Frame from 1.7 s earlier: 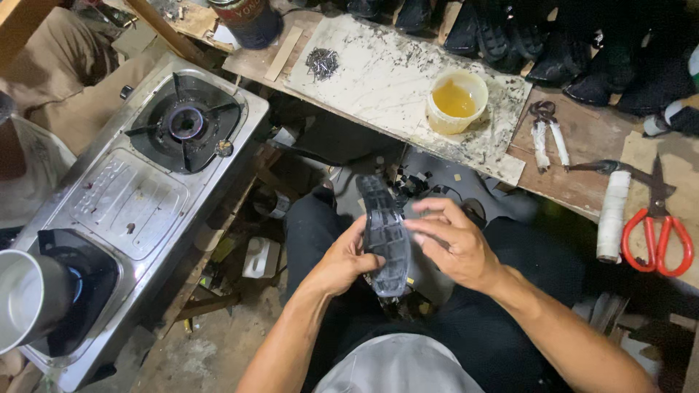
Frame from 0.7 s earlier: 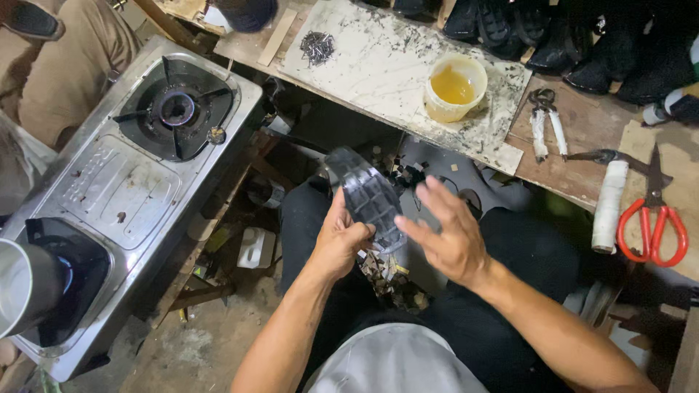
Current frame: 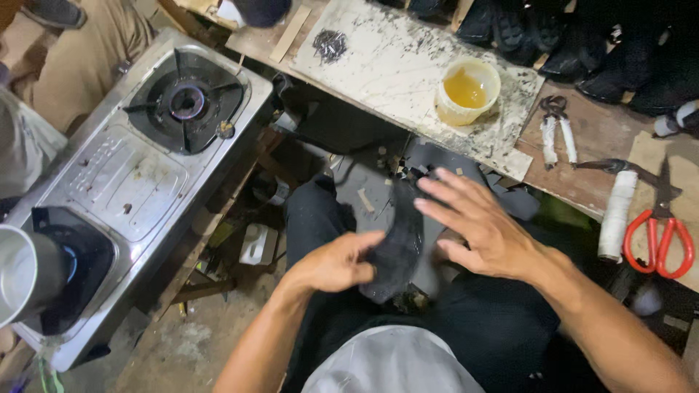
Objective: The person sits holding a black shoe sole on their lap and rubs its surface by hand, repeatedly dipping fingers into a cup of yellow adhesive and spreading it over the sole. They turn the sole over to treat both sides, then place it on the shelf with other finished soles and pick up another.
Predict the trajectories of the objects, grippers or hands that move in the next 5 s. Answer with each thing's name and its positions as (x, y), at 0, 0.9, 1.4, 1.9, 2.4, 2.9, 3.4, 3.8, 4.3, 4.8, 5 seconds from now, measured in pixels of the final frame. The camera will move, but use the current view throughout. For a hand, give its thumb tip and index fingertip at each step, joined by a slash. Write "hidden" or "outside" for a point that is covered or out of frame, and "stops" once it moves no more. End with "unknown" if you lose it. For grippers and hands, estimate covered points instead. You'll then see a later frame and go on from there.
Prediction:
black rubber shoe sole: (398, 242) (447, 8) outside outside outside outside stops
black rubber shoe sole: hidden outside outside outside outside (339, 207) (348, 233) (366, 240) (383, 251) (384, 220) (389, 222)
left hand: (370, 273)/(394, 241) (333, 209)/(332, 187) (330, 203)/(330, 186) (324, 207)/(325, 189) (325, 204)/(325, 187) (327, 192)/(341, 181) (350, 226)/(353, 214) (362, 217)/(376, 204) (379, 234)/(396, 216) (373, 208)/(385, 196) (382, 248)/(395, 215)
right hand: (447, 243)/(421, 205) (454, 43)/outside outside (395, 7)/outside outside (377, 253)/(370, 220) (441, 128)/(456, 101) (418, 228)/(410, 198) (433, 218)/(409, 203) (404, 253)/(404, 221) (414, 238)/(407, 213)

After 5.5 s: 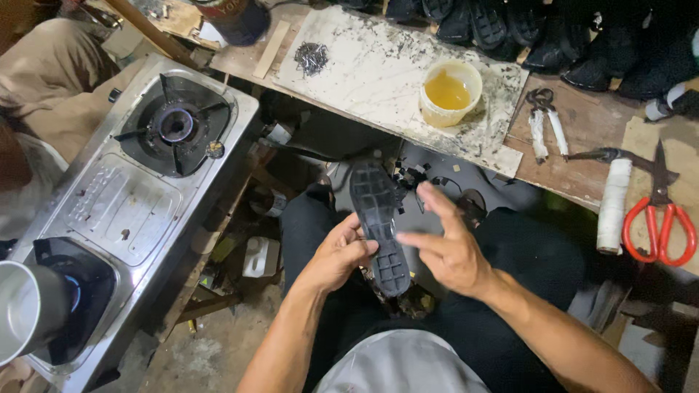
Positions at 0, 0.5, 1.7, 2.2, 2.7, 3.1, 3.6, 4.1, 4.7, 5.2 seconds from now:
black rubber shoe sole: (379, 226) (378, 213) (387, 242) (370, 246) (385, 252) (381, 243) (378, 228) (359, 207) (393, 271) (364, 254)
left hand: (375, 250)/(384, 217) (375, 238)/(379, 202) (386, 262)/(392, 237) (373, 262)/(376, 221) (386, 270)/(399, 229) (380, 258)/(389, 222) (379, 252)/(379, 201) (375, 228)/(360, 186) (368, 302)/(395, 281) (326, 268)/(340, 248)
right hand: (420, 240)/(398, 236) (420, 237)/(395, 226) (402, 166)/(404, 139) (442, 123)/(455, 128) (423, 212)/(405, 190) (423, 233)/(401, 222) (422, 233)/(397, 223) (411, 257)/(385, 256) (439, 261)/(393, 227) (431, 251)/(391, 211)

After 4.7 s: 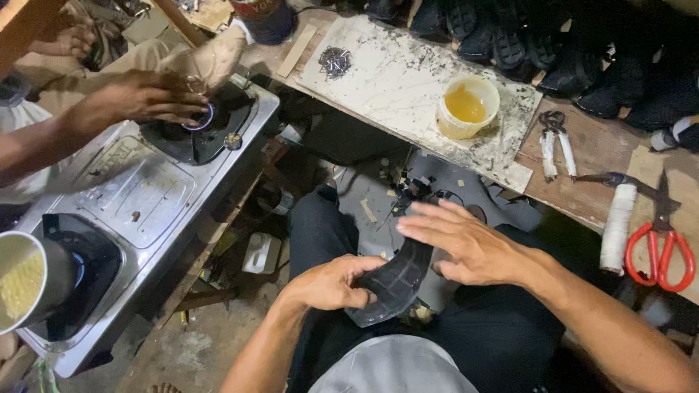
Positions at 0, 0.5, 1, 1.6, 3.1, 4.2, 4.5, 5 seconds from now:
black rubber shoe sole: (398, 273) (372, 253) (348, 197) (381, 236) (394, 87) outside outside outside
left hand: (370, 302)/(398, 283) (332, 265)/(346, 247) (293, 207)/(332, 170) (323, 246)/(373, 207) (342, 219)/(334, 199) (338, 216)/(336, 203) (335, 214)/(333, 200) (345, 210)/(338, 196)
right hand: (442, 267)/(401, 229) (438, 255)/(402, 213) (382, 268)/(371, 213) (424, 194)/(413, 164) (437, 123)/(443, 85) outside outside (417, 40)/outside

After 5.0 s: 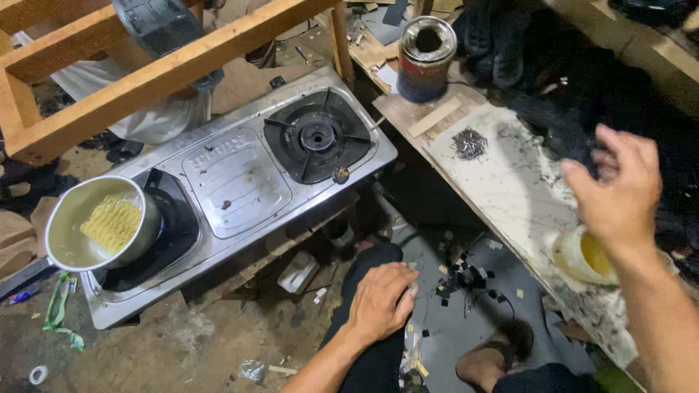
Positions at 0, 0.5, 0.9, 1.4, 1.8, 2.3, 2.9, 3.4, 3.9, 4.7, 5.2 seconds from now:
black rubber shoe sole: (557, 103) (572, 135) stops
black rubber shoe sole: (557, 126) (412, 291) (427, 339) (445, 366) outside (463, 348) (468, 354) (463, 339) (463, 314) (464, 360) (445, 360)
left hand: (413, 292)/(413, 275) (405, 288)/(412, 277) (414, 321)/(424, 312) (433, 329)/(448, 316) (440, 366)/(461, 347) (443, 315)/(455, 305) (437, 355)/(456, 331) (437, 339)/(455, 314) (449, 319)/(452, 289) (439, 367)/(454, 347) (425, 356)/(447, 326)
right hand: (566, 170)/(598, 136) (487, 332)/(497, 300) (541, 264)/(562, 246) (465, 377)/(462, 351) (512, 356)/(497, 334) (455, 388)/(466, 356) (482, 382)/(464, 356) (482, 387)/(472, 389) (475, 383)/(459, 372) (489, 319)/(502, 276) (552, 271)/(572, 272)

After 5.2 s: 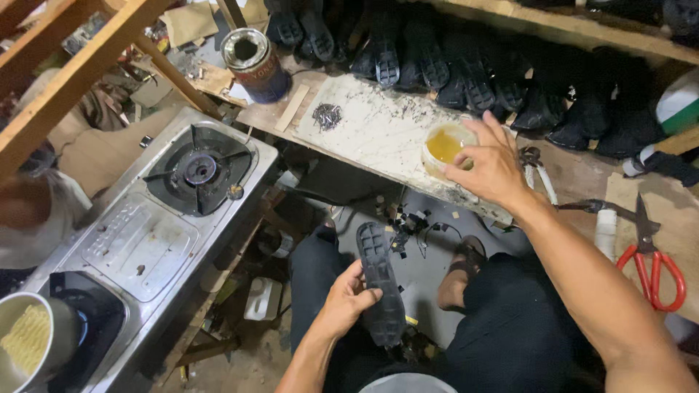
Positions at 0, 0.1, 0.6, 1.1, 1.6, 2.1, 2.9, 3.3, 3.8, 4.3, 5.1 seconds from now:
black rubber shoe sole: (380, 284) (383, 281) (396, 283) (381, 281) (373, 275) (383, 271) (371, 248) (385, 261) (391, 311) (390, 143) (365, 25)
left hand: (380, 296)/(387, 262) (381, 292)/(390, 258) (394, 297)/(407, 266) (380, 280)/(386, 247) (379, 284)/(377, 250) (386, 292)/(387, 249) (383, 263)/(371, 225) (387, 287)/(388, 243) (366, 335)/(390, 307) (323, 252)/(319, 236) (318, 259)/(318, 247)
right hand: (443, 174)/(459, 168) (443, 188)/(449, 188) (428, 247)/(410, 231) (426, 272)/(401, 273) (448, 170)/(459, 162) (415, 278)/(390, 261) (411, 299)/(390, 297) (428, 274)/(402, 255) (443, 299)/(393, 261) (405, 162)/(389, 103) (367, 46)/(378, 2)

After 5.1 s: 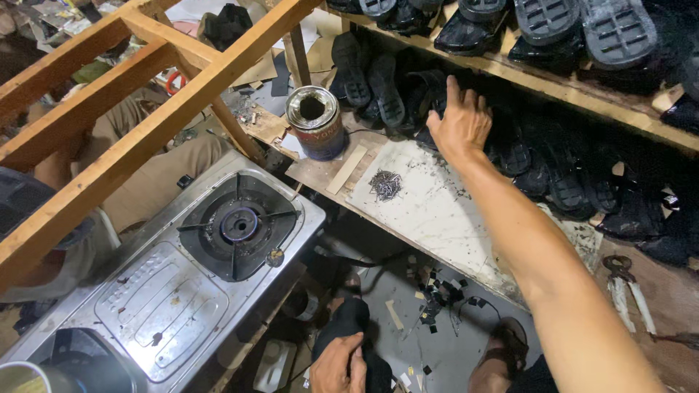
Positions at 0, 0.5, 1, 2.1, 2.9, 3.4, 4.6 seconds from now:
black rubber shoe sole: (435, 96) (443, 89) (418, 102) stops
black rubber shoe sole: (387, 90) (387, 90) (384, 83) (409, 361) outside outside (437, 371)
left hand: (355, 351)/(357, 337) (348, 352)/(354, 340) (351, 351)/(354, 343) (399, 357)/(405, 337) (430, 378)/(438, 349) (438, 382)/(444, 351) (430, 372)/(431, 343)
right hand: (431, 115)/(452, 75) (429, 75)/(460, 54) (388, 136)/(385, 102) (500, 300)/(503, 275) outside/(501, 369) outside outside/(462, 371)

